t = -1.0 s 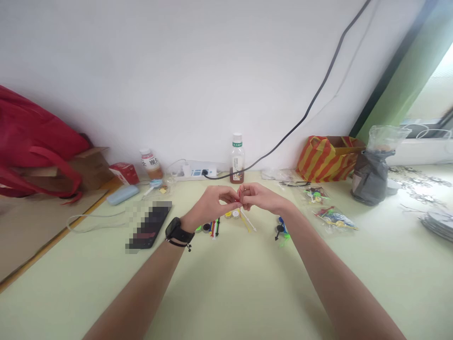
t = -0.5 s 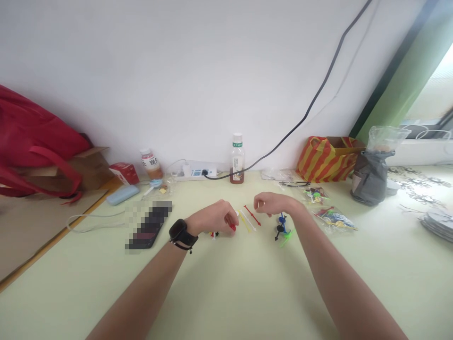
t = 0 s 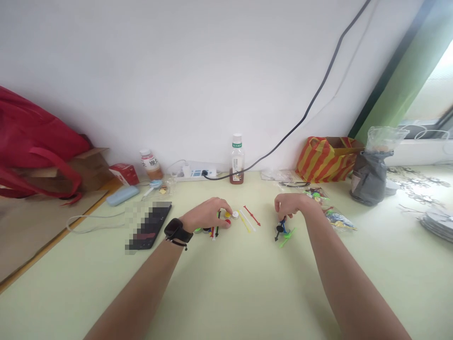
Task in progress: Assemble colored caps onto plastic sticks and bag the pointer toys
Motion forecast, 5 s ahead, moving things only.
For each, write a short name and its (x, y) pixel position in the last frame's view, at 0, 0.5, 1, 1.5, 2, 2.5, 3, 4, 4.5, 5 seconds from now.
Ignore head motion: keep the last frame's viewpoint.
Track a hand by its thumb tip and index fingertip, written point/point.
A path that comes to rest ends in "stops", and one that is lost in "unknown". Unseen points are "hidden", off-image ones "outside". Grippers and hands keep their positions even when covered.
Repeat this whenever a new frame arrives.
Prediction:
red pointer stick: (252, 215) (252, 215) (252, 215) (252, 215) (251, 220) (250, 225) (247, 221) stops
blue plastic cap: (282, 220) (280, 205) (239, 196) (238, 199) (239, 227) (235, 221) stops
blue pointer stick: (285, 225) (281, 204) (241, 203) (240, 198) (252, 218) (248, 223) stops
black plastic cap: (280, 229) (280, 229) (280, 229) (280, 229) (280, 229) (278, 226) (277, 224) (237, 226) (229, 232) (222, 230)
black pointer stick: (278, 233) (278, 233) (278, 233) (278, 233) (278, 233) (278, 229) (278, 225) (257, 211) (248, 220) (248, 220)
green plastic cap: (287, 235) (287, 235) (287, 235) (287, 235) (287, 235) (287, 235) (287, 235) (287, 235) (288, 234) (263, 211)
green pointer stick: (285, 240) (285, 240) (285, 240) (285, 240) (285, 240) (285, 240) (285, 240) (285, 240) (292, 235) (260, 207)
left hand: (231, 225)/(233, 217) (231, 223)/(232, 215) (243, 200)/(245, 197) (242, 207)/(241, 208) (239, 234)/(242, 232) (238, 224)/(240, 219) (238, 213)/(238, 209) (238, 234)/(242, 232) (228, 240)/(230, 237) (241, 213)/(240, 208)
right hand: (284, 222)/(281, 216) (282, 205)/(279, 201) (240, 198)/(236, 186) (240, 202)/(237, 202) (251, 216)/(247, 211) (249, 226)/(246, 221) (278, 228)/(287, 223) (248, 213)/(247, 207) (287, 236)/(286, 223) (265, 210)/(262, 208)

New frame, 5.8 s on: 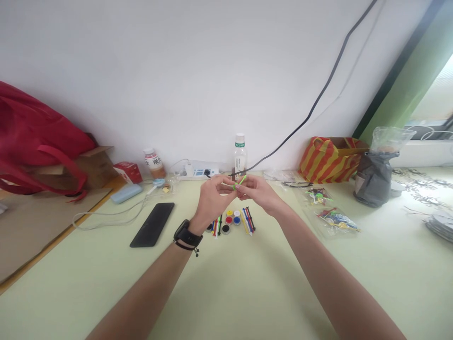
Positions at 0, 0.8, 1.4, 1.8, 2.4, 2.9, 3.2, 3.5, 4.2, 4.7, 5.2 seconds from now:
black pointer stick: (251, 219) (251, 219) (251, 219) (253, 223) (245, 227) (244, 227) (243, 221) (243, 221) hidden hidden hidden
green plastic cap: (234, 187) (245, 216) (239, 225) (237, 230) (235, 226) stops
green pointer stick: (241, 181) (252, 199) (259, 221) (256, 223) (250, 224) (246, 225) (244, 225) (244, 225) hidden hidden hidden
small clear plastic bag: (318, 196) (318, 196) (318, 196) (318, 196) (318, 196) (318, 196) (318, 196) (318, 196) (303, 197) (297, 197) (297, 193)
black plastic cap: hidden hidden hidden hidden hidden hidden hidden hidden hidden (280, 197) (276, 207)
black pointer stick: hidden hidden hidden hidden hidden hidden hidden hidden hidden (280, 198) (276, 209)
blue plastic cap: hidden hidden hidden hidden hidden hidden hidden hidden hidden (284, 197) (281, 209)
red plastic cap: hidden hidden hidden hidden hidden hidden hidden hidden hidden (294, 195) (297, 218)
red pointer stick: hidden hidden hidden hidden hidden hidden hidden hidden hidden (296, 197) (300, 216)
left hand: (241, 190)/(236, 186) (250, 224)/(248, 221) (242, 236)/(245, 225) (242, 228)/(246, 220) (228, 234)/(233, 213) (227, 213)/(227, 206) (213, 201)/(212, 201) (218, 202)/(215, 200) (257, 214)/(253, 216) (253, 222)/(250, 223) (262, 215)/(260, 210)
right hand: (234, 186)/(237, 186) (251, 205)/(248, 203) (260, 220)/(253, 215) (253, 217)/(250, 214) (244, 221)/(241, 218) (240, 218)/(240, 216) (251, 207)/(252, 207) (299, 187)/(299, 188) (309, 197)/(313, 197) (293, 192)/(294, 191) (291, 185)/(298, 181)

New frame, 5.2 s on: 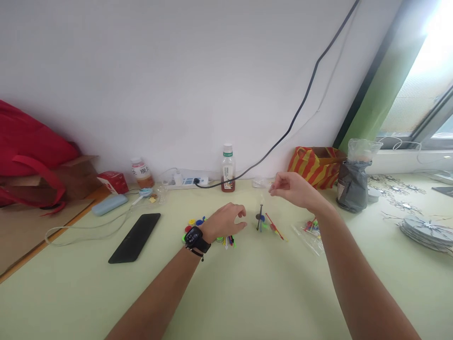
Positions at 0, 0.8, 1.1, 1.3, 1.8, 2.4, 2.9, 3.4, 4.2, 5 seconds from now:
small clear plastic bag: (266, 204) (269, 186) (263, 189) stops
black plastic cap: (259, 216) (252, 221) (249, 220) (249, 225) (249, 212) (241, 207) (241, 201) (238, 210) (235, 222) hidden
black pointer stick: (260, 218) (251, 228) (248, 225) (249, 232) (250, 223) (243, 208) (241, 200) (242, 204) (257, 222) (261, 225)
blue plastic cap: (263, 218) (254, 220) (248, 216) (250, 219) (253, 213) (263, 232) (263, 232) (263, 232) (263, 232) (247, 205)
blue pointer stick: (261, 220) (257, 215) (248, 211) (251, 217) (253, 212) (264, 230) (264, 230) (264, 230) (264, 230) (249, 200)
green plastic cap: (265, 227) (265, 235) (265, 235) (275, 242) stops
yellow plastic cap: (273, 227) (276, 236) (276, 236) (282, 241) stops
red plastic cap: (273, 228) (277, 253) stops
red pointer stick: (275, 226) (279, 256) stops
left hand: (247, 225)/(246, 220) (256, 227)/(254, 222) (247, 222)/(248, 215) (251, 226)/(250, 219) (253, 222)/(249, 209) (250, 209)/(242, 206) (243, 203)/(242, 199) (239, 218)/(241, 215) (236, 237)/(239, 224) (249, 211)/(249, 211)
right hand: (273, 194)/(279, 191) (278, 190)/(275, 189) (256, 226)/(254, 224) (268, 237)/(263, 230) (247, 209)/(252, 208) (242, 210)/(243, 211) (241, 205)/(242, 203) (246, 211)/(244, 212) (265, 234)/(262, 230) (250, 203)/(248, 205)

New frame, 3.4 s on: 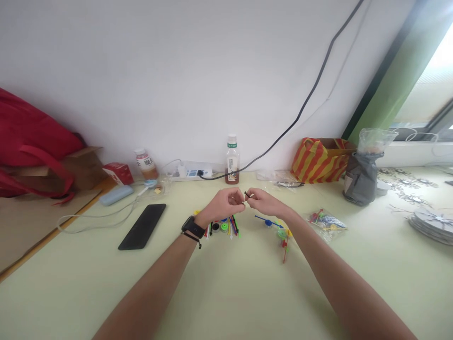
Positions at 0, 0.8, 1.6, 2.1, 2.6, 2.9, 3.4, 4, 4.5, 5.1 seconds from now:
black plastic cap: (243, 201) (239, 213) hidden hidden (242, 214) stops
black pointer stick: (247, 195) (261, 213) (265, 216) (265, 216) (259, 213) stops
blue plastic cap: (268, 223) (268, 223) (252, 196) (252, 216) stops
blue pointer stick: (269, 221) (269, 221) (254, 191) (267, 214) stops
green plastic cap: (282, 233) (282, 233) (282, 233) (282, 233) (282, 233) (282, 234) (279, 208) (249, 188) (249, 191) (243, 224)
green pointer stick: (283, 230) (283, 230) (283, 230) (283, 230) (283, 230) (284, 232) (281, 205) (252, 193) (250, 186) (274, 216)
left hand: (244, 209)/(245, 206) (241, 228)/(243, 215) (254, 202)/(254, 203) (254, 220)/(257, 219) (244, 217)/(249, 213) (247, 216)/(249, 206) (251, 205)/(252, 200) (250, 195)/(254, 185) (249, 197)/(250, 194) (247, 231)/(250, 227)
right hand: (250, 202)/(249, 204) (269, 225)/(266, 221) (255, 195)/(253, 197) (267, 215)/(265, 211) (263, 218)/(263, 216) (283, 236)/(280, 229) (284, 210)/(283, 208) (251, 186)/(253, 186) (252, 193)/(250, 191) (270, 209)/(270, 207)

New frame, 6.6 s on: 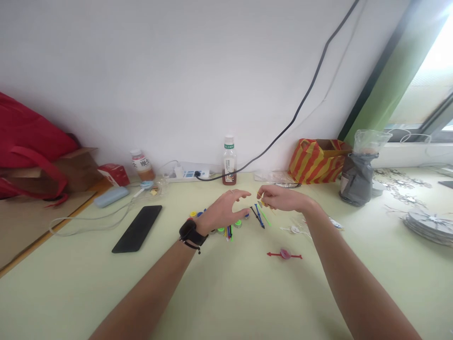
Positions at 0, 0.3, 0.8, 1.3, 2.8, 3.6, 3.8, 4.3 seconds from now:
yellow plastic cap: (260, 203) (251, 197) (252, 219) hidden hidden (246, 224) stops
yellow pointer stick: (261, 198) (252, 196) (265, 196) (269, 216) hidden (266, 218) stops
red plastic cap: (285, 253) (285, 253) (285, 253) (285, 253) (244, 238) (243, 245) (239, 240) (240, 241)
red pointer stick: (285, 255) (285, 255) (285, 255) (285, 255) (248, 238) (268, 217) stops
left hand: (251, 212)/(253, 198) (253, 202)/(254, 198) (254, 223)/(258, 221) (251, 227)/(254, 221) (245, 235)/(249, 231) (244, 240)/(247, 243) (240, 236)/(245, 239) (241, 234)/(247, 234)
right hand: (265, 203)/(260, 201) (254, 201)/(252, 199) (267, 201)/(262, 202) (272, 217)/(265, 211) (243, 229)/(246, 230) (272, 213)/(272, 212) (288, 228)/(290, 223) (297, 230)/(296, 231)

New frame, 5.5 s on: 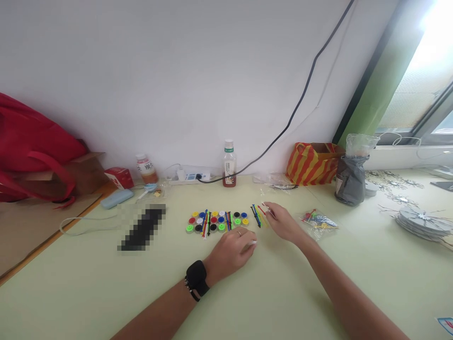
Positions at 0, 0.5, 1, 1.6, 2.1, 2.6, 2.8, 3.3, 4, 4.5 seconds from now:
blue pointer stick: (257, 215) (257, 215) (253, 211) (249, 219) (250, 223) stops
green pointer stick: (261, 218) (260, 217) (257, 219) (252, 222) (252, 225) hidden hidden hidden hidden hidden
white plastic cap: (253, 243) (248, 234) (247, 232) (245, 229) hidden hidden hidden hidden hidden (245, 229)
white pointer stick: (267, 208) hidden hidden hidden (256, 231) stops
clear zip plastic bag: (317, 223) (317, 223) (317, 223) (317, 223) (314, 223) (294, 212) (293, 206) (315, 176) (276, 185) (276, 185)
red pointer toy with cap: hidden hidden hidden hidden (308, 217) (282, 213) (281, 208) (279, 216) (280, 214) (261, 195)
left hand: (252, 245)/(254, 247) (245, 238)/(252, 238) (237, 233)/(244, 232) (244, 242)/(250, 235) (249, 246)/(256, 241) (263, 243)/(269, 231) (277, 230)/(271, 223) (277, 221)/(280, 221) (276, 213)/(279, 212) (258, 191)/(257, 186)
right hand: (266, 214)/(260, 211) (265, 217)/(260, 217) (256, 221)/(249, 217) (251, 228)/(246, 223) (321, 211)/(327, 218) (297, 199)/(302, 201) (299, 193)/(300, 191) (329, 174)/(322, 173) (287, 195)/(283, 194) (287, 218)/(287, 220)

